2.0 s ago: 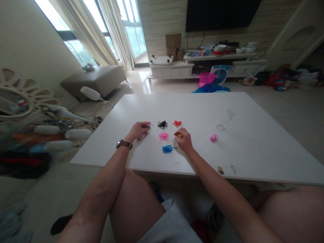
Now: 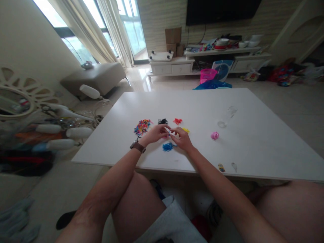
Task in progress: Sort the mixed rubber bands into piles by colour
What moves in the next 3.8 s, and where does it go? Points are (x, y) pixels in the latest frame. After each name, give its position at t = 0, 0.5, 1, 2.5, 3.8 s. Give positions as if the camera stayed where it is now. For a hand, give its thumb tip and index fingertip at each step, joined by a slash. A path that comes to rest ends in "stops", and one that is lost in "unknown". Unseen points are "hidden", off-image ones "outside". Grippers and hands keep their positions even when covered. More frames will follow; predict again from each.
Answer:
blue rubber band: (169, 133) (171, 136) (171, 142) hidden hidden
left hand: (170, 135)/(171, 131) (170, 136)/(171, 131) (168, 134)/(168, 130) (145, 129)/(142, 129) (144, 130)/(143, 131)
right hand: (171, 135)/(169, 131) (173, 136)/(172, 137) (175, 143)/(172, 144) (186, 129)/(186, 129) (185, 130)/(184, 131)

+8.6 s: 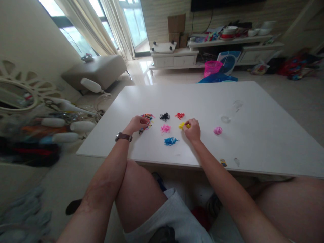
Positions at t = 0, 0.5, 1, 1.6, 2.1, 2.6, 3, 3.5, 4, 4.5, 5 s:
small bunch of mixed-colour rubber bands: (149, 125) (150, 124) (151, 126) (152, 126) (152, 127) (151, 128) (151, 127) (153, 127) (154, 125) (148, 119) (161, 125)
left hand: (148, 126)/(148, 124) (146, 128)/(149, 125) (148, 129)/(150, 125) (152, 126)/(152, 124) (150, 128)/(151, 126) (147, 134)/(149, 131) (151, 130)/(152, 128) (152, 129)/(153, 128) (152, 128)/(156, 127) (148, 120)/(149, 118) (165, 123)/(165, 119)
right hand: (185, 125)/(185, 127) (185, 126)/(185, 126) (185, 126)/(185, 127) (185, 126)/(186, 127) (185, 125)/(186, 127) (185, 125)/(186, 127) (185, 125)/(185, 127) (185, 126)/(186, 127) (185, 126)/(186, 127) (185, 125)/(186, 127) (178, 126)/(177, 127)

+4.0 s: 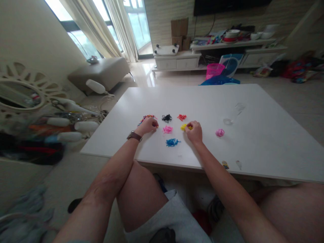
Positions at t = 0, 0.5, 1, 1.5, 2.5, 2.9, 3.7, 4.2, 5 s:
small bunch of mixed-colour rubber bands: (156, 126) (150, 120) (163, 126) (170, 130) (161, 125) (167, 129) (165, 126) (166, 127) (170, 130)
yellow rubber band: hidden hidden hidden hidden hidden (171, 128) (189, 125) hidden hidden
left hand: (154, 128)/(157, 128) (150, 121)/(151, 119) (167, 124)/(167, 120) (175, 130)/(177, 126) (162, 123)/(167, 122) (169, 130)/(172, 128) (164, 122)/(169, 121) (167, 127)/(172, 124) (172, 130)/(176, 128)
right hand: (187, 127)/(187, 128) (187, 127)/(187, 128) (179, 128)/(179, 129) (175, 131)/(174, 131) (170, 129)/(169, 128) (172, 129)/(169, 125) (190, 124)/(190, 125) (182, 125)/(181, 126) (174, 131)/(173, 132)

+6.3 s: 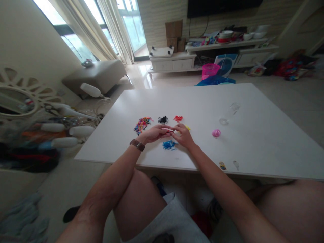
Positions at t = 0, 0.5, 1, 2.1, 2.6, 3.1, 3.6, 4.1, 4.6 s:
small bunch of mixed-colour rubber bands: (167, 131) (166, 127) (156, 120) (164, 119) hidden hidden hidden hidden hidden
red rubber band: (170, 130) (174, 128) (182, 118) hidden hidden hidden hidden hidden hidden
left hand: (168, 132)/(172, 129) (166, 127)/(168, 124) (155, 116)/(155, 119) (164, 121)/(165, 117) (157, 119)/(158, 116) (147, 124)/(145, 123) (140, 117)/(139, 118) (138, 120)/(137, 118) (138, 120)/(138, 120)
right hand: (171, 132)/(169, 131) (175, 129)/(175, 131) (183, 119)/(183, 120) (188, 126)/(187, 127) stops

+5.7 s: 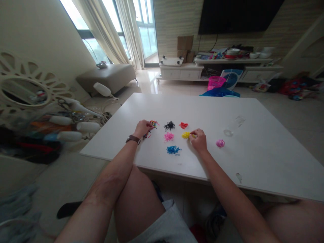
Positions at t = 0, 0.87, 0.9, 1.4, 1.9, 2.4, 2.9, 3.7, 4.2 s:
left hand: (152, 128)/(153, 128) (154, 128)/(155, 128) (154, 128)/(155, 128) (147, 122)/(147, 120) (151, 127)/(152, 127) (148, 123)/(146, 124) (144, 121)/(143, 122) (152, 133)/(152, 133) (152, 130)/(153, 130)

